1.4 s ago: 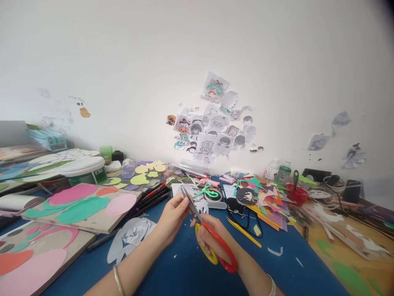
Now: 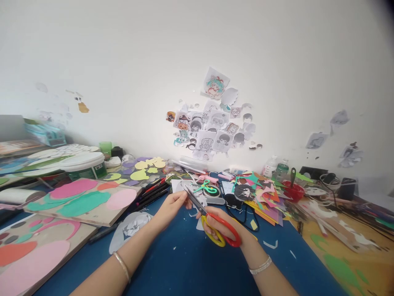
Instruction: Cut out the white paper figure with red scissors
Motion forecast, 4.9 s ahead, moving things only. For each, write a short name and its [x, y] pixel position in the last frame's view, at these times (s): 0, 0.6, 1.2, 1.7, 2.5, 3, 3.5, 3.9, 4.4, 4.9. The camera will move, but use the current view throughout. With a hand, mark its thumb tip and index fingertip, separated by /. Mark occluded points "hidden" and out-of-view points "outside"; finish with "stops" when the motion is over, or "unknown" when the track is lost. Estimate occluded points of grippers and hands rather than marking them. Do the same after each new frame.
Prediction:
red and yellow scissors: [209, 216] [212, 216] [214, 214] [218, 227] [222, 243] [219, 244] [223, 241] stops
small white paper cutout: [187, 192] [190, 195] [195, 204] [194, 215] [195, 211] [194, 211] hidden hidden hidden hidden
white paper offcuts: [200, 220] [200, 220] [200, 220] [200, 220] [200, 220] [200, 220] [200, 220] [203, 213] stops
left hand: [190, 192]/[190, 207] [190, 198]/[191, 201] [191, 206]/[197, 201] [193, 218]/[195, 218] [191, 221]/[192, 225] [189, 225]/[195, 223] [188, 225]/[192, 225] [189, 224]/[192, 224] [193, 199]/[187, 207] [193, 195]/[189, 205]

